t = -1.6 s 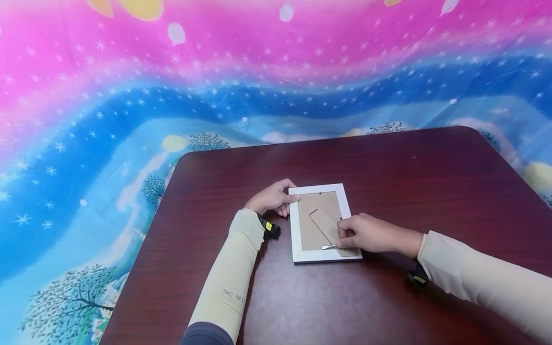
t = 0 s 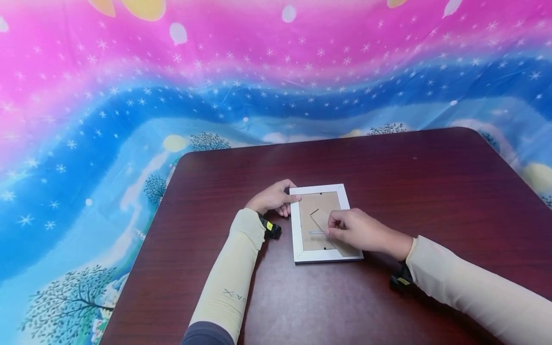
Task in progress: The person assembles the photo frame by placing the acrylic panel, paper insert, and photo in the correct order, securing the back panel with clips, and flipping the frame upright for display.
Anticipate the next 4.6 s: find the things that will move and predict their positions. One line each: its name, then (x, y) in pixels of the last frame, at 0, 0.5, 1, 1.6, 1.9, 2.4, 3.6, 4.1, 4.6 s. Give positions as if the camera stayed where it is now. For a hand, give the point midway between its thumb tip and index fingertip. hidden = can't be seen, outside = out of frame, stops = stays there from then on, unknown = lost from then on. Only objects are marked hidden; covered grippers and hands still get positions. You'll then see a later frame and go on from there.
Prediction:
yellow-handled screwdriver: (329, 232) (329, 225) (327, 222) (324, 224) stops
right hand: (331, 233) (330, 226) (328, 224) (325, 224) (323, 222) stops

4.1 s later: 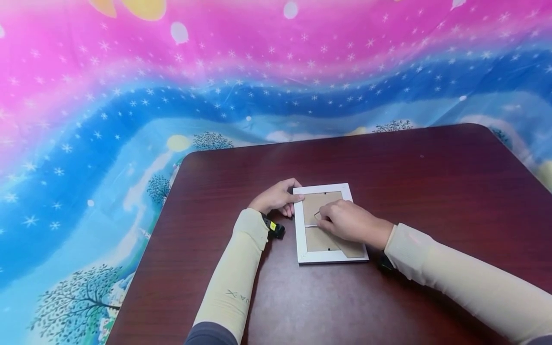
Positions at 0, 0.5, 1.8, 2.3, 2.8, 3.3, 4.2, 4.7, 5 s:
yellow-handled screwdriver: (324, 225) (324, 225) (326, 226) (328, 225) (336, 219) (345, 207) (363, 184) (366, 169) (367, 165)
right hand: (326, 226) (325, 226) (327, 224) (328, 227) (338, 221) (346, 210) (364, 187) (369, 172) (369, 166)

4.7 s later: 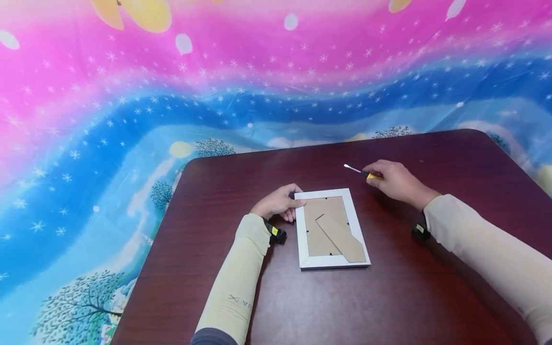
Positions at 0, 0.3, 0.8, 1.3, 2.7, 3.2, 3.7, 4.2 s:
yellow-handled screwdriver: (367, 174) (367, 170) (368, 163) (369, 161) (368, 162) (368, 163) (372, 165) (372, 165)
right hand: (369, 177) (369, 172) (371, 165) (372, 161) (371, 163) (372, 163) (385, 164) (392, 165)

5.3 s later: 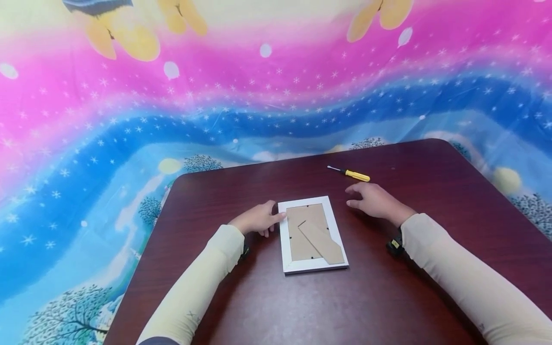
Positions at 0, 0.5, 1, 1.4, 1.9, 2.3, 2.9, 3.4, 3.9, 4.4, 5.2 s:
white photo frame: (310, 233) (310, 233) (310, 233) (310, 233) (310, 233) (310, 233) (308, 227) (306, 220) (306, 217) (305, 214) (300, 208)
left hand: (284, 212) (283, 222) (282, 218) (282, 219) (287, 226) (287, 225) (287, 216) (283, 205) (282, 203) (279, 201) (270, 197)
right hand: (350, 198) (347, 205) (343, 221) (340, 224) (336, 228) (335, 228) (333, 222) (331, 213) stops

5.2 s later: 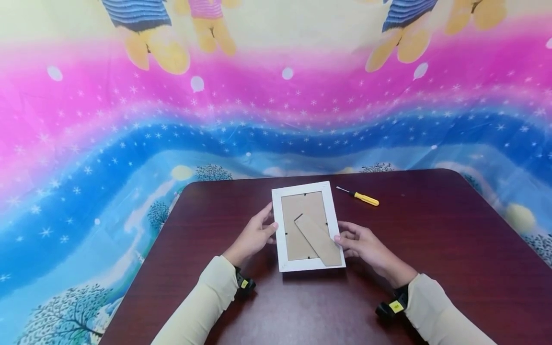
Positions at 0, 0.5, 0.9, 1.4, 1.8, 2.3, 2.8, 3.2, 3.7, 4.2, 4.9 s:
white photo frame: (307, 226) (306, 227) (306, 229) (307, 231) (308, 228) (312, 221) (311, 201) (313, 192) stops
left hand: (278, 212) (279, 211) (281, 210) (284, 209) (286, 203) (291, 199) (302, 192) (310, 189) (317, 182) (318, 179) (313, 180)
right hand: (338, 231) (334, 240) (333, 245) (332, 253) (333, 250) (334, 244) (324, 229) (321, 219) (317, 214) (314, 215) (311, 217)

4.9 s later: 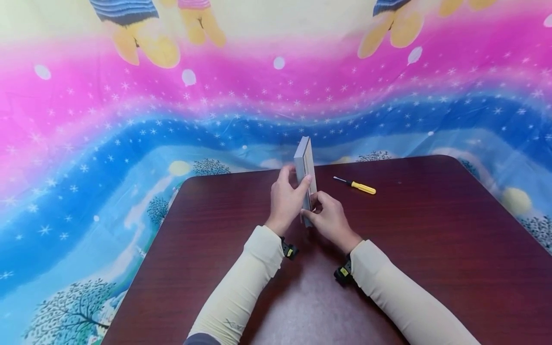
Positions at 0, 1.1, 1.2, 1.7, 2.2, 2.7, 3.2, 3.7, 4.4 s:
left hand: (308, 170) (298, 172) (297, 171) (291, 170) (286, 170) (282, 172) stops
right hand: (307, 207) (304, 209) (304, 208) (312, 204) (320, 204) (326, 201) (334, 200) (339, 198) (339, 192)

